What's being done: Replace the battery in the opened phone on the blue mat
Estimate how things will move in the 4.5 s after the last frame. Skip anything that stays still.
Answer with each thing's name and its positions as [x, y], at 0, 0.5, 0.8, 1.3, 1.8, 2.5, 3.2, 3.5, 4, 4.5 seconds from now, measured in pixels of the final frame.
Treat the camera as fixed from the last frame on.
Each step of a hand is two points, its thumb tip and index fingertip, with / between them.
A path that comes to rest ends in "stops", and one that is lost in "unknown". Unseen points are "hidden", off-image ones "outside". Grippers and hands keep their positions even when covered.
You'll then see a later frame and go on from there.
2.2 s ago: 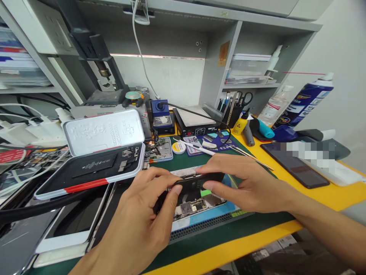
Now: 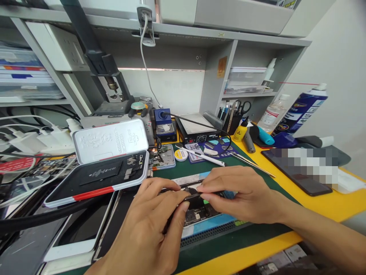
black phone battery: [196, 198] [196, 199] [200, 196] [205, 195] [207, 193] [206, 192] [207, 192] [207, 191] [206, 190] [204, 191]
left hand: [180, 201]/[201, 198] [181, 204]/[200, 204] [179, 202]/[199, 197] [174, 205]/[194, 196] [182, 209]/[192, 185] [184, 202]/[192, 188] [188, 202]/[200, 191] [188, 199]/[202, 194] [188, 196]/[198, 185] [189, 198]/[198, 187]
right hand: [205, 194]/[195, 197] [205, 196]/[196, 199] [212, 201]/[196, 185] [224, 199]/[209, 193] [218, 200]/[207, 188] [222, 199]/[209, 188] [222, 198]/[212, 189] [223, 199]/[210, 187] [226, 194]/[212, 179] [220, 188]/[213, 179]

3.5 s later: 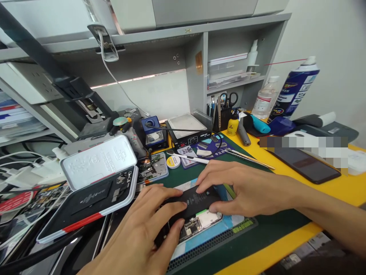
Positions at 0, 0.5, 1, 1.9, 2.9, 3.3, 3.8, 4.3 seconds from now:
left hand: [175, 215]/[190, 207] [175, 211]/[185, 198] [176, 214]/[185, 199] [173, 230]/[192, 225] [176, 234]/[196, 224] [177, 234]/[195, 225] [173, 246]/[194, 233] [166, 248]/[189, 237]
right hand: [214, 208]/[198, 197] [217, 202]/[201, 187] [210, 196]/[204, 186] [205, 185]/[205, 189] [204, 185]/[204, 188] [204, 188]/[204, 189] [204, 187]/[202, 187] [204, 186]/[202, 186]

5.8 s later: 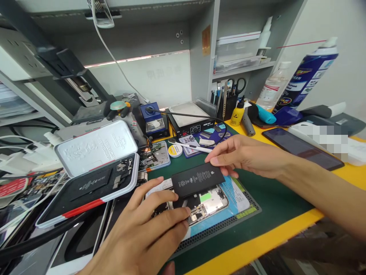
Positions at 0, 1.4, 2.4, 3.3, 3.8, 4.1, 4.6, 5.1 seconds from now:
black phone battery: [198, 179] [198, 169] [197, 167] [201, 155] [207, 150] [215, 146] [201, 150] [196, 154]
left hand: [167, 241]/[196, 232] [185, 223]/[191, 211] [179, 214]/[190, 212] [217, 215]/[222, 194] [211, 209]/[224, 199] unknown
right hand: [208, 163]/[207, 165] [208, 157]/[210, 159] [210, 156]/[211, 158] [215, 148]/[217, 148] [218, 143]/[228, 146] [220, 139]/[236, 141] [214, 143]/[223, 145] [209, 147]/[213, 148]

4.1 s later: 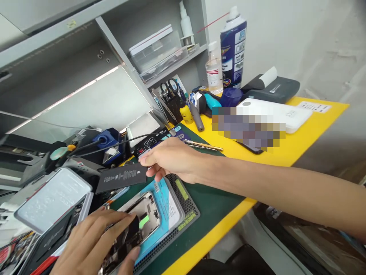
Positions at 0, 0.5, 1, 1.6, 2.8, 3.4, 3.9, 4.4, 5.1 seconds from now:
black phone battery: [122, 177] [126, 178] [132, 179] [132, 180] [133, 179] [133, 178] [130, 176] [126, 176] [109, 186]
phone logic board: [121, 248] [121, 248] [121, 248] [118, 257] [119, 252] [98, 259] [78, 243] [105, 220] [90, 222]
right hand: [143, 160]/[142, 165] [143, 163]/[141, 168] [143, 168]/[144, 168] [140, 171]/[143, 167] [142, 169]/[143, 168] [144, 168]/[141, 168] [138, 166]/[142, 165] [135, 165]/[137, 164] [127, 192]/[119, 192]

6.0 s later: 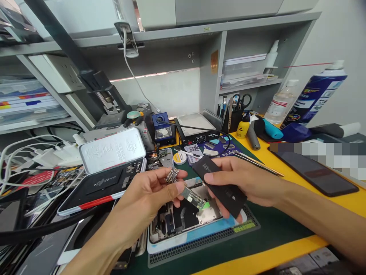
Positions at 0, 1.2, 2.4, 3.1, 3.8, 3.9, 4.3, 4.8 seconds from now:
black phone battery: [219, 186] [213, 192] [212, 192] [213, 188] [217, 191] [217, 191] [222, 193] [224, 194]
phone logic board: [185, 190] [183, 184] [184, 186] [185, 183] [185, 185] [186, 185] [190, 186] [191, 186]
left hand: [189, 183]/[187, 177] [193, 181]/[180, 165] [194, 181]/[181, 166] [198, 177]/[191, 202] [197, 182]/[196, 202] [196, 184]/[196, 198] [200, 187]/[200, 200] [197, 181]/[205, 205]
right hand: [205, 177]/[212, 185] [197, 199]/[198, 194] [197, 197]/[197, 195] [197, 190]/[202, 192] [203, 189]/[201, 197] [203, 188]/[201, 199] [206, 184]/[205, 192] [208, 186]/[216, 197]

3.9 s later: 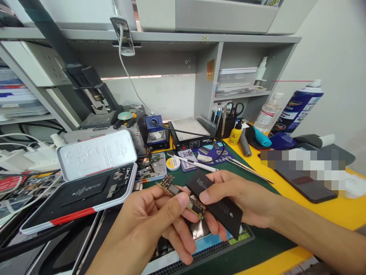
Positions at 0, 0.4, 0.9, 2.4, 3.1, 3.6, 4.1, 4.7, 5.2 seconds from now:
black phone battery: [214, 202] [219, 204] [222, 205] [218, 202] [217, 199] [217, 202] [217, 202] [217, 203] [216, 207]
phone logic board: [181, 196] [186, 197] [187, 197] [191, 206] [189, 205] [187, 206] [188, 205] [187, 204] [184, 202]
left hand: [193, 195]/[192, 210] [197, 198]/[197, 212] [194, 192]/[201, 218] [200, 206]/[199, 228] [206, 206]/[200, 217] [210, 210]/[201, 215] [210, 209]/[200, 215] [205, 208]/[199, 213] [202, 199]/[197, 205]
right hand: [199, 199]/[198, 211] [202, 195]/[202, 204] [205, 196]/[213, 209] [204, 207]/[197, 204] [203, 206]/[206, 203] [204, 213]/[205, 206] [203, 213]/[208, 208] [202, 212]/[207, 208] [197, 209]/[200, 206]

